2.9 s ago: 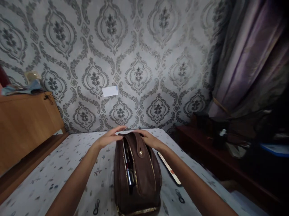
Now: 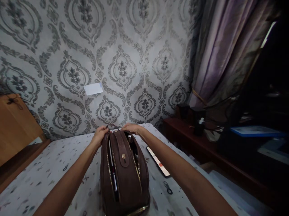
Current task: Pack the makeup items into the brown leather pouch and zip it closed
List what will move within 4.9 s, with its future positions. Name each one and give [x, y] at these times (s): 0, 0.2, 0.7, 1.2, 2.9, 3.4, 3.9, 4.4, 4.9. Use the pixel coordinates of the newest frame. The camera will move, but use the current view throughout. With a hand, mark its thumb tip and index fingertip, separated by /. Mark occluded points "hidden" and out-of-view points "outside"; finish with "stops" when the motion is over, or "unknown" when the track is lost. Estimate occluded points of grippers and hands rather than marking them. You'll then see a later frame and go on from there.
left hand: [111, 129]/[107, 130] [112, 129]/[110, 130] [118, 131]/[117, 129] unknown

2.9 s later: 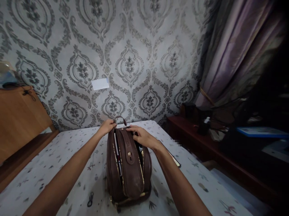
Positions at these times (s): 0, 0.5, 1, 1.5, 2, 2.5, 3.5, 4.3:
left hand: [118, 124]/[114, 127] [117, 121]/[115, 124] [115, 122]/[115, 125] [116, 123]/[115, 126] [128, 121]/[125, 123] unknown
right hand: [133, 138]/[124, 130] [129, 139]/[123, 127] [131, 136]/[122, 128] [131, 137]/[121, 129] [130, 136]/[121, 130] [127, 133]/[125, 128] [133, 136]/[130, 133] [129, 136]/[126, 133]

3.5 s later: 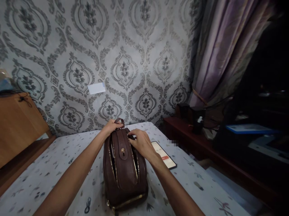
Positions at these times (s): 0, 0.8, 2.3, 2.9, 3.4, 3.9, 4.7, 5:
left hand: [124, 126]/[121, 128] [124, 126]/[121, 127] [110, 128]/[108, 130] [109, 127]/[110, 130] [123, 129]/[122, 130] [122, 127]/[120, 129] stops

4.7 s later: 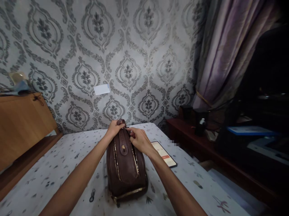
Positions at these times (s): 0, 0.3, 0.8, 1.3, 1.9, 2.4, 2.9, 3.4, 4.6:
left hand: [125, 125]/[121, 127] [124, 125]/[122, 127] [126, 127]/[123, 130] [127, 127]/[124, 130] [127, 128]/[125, 130] [115, 129]/[114, 130] [115, 128]/[115, 130] [115, 131]/[117, 132] [116, 135]/[117, 133]
right hand: [132, 138]/[125, 130] [132, 137]/[125, 132] [132, 137]/[124, 133] [131, 140]/[127, 129] [131, 140]/[128, 130] [133, 144]/[131, 136] [134, 147]/[132, 138] [134, 147]/[132, 138] [128, 132]/[124, 129]

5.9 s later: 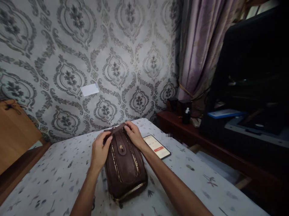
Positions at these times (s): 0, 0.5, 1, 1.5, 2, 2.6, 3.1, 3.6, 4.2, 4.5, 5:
left hand: [111, 136]/[112, 133] [128, 147]/[128, 139] [129, 147]/[128, 139] [128, 148]/[128, 139] [109, 137]/[110, 133] [109, 137]/[110, 136] [109, 139]/[110, 141] [110, 142]/[110, 145] stops
right hand: [124, 126]/[123, 128] [124, 125]/[124, 128] [124, 125]/[124, 129] [123, 126]/[125, 130] [122, 129]/[124, 133] [122, 134]/[122, 133] [122, 134]/[122, 134] [122, 134]/[122, 134] [124, 131]/[125, 134] [123, 131]/[125, 134] [121, 132]/[125, 137]

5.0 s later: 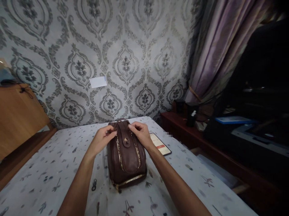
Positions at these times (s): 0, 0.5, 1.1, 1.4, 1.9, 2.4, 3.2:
left hand: [117, 131]/[116, 135] [118, 133]/[119, 133] [119, 131]/[118, 128] [138, 155]/[139, 145] [142, 162]/[141, 147] [141, 161]/[140, 148] [131, 151]/[130, 145]
right hand: [128, 125]/[130, 130] [129, 131]/[129, 131] [130, 128]/[131, 131] [130, 128]/[131, 130] [130, 128]/[131, 130] [131, 130]/[133, 132] [130, 132]/[132, 135]

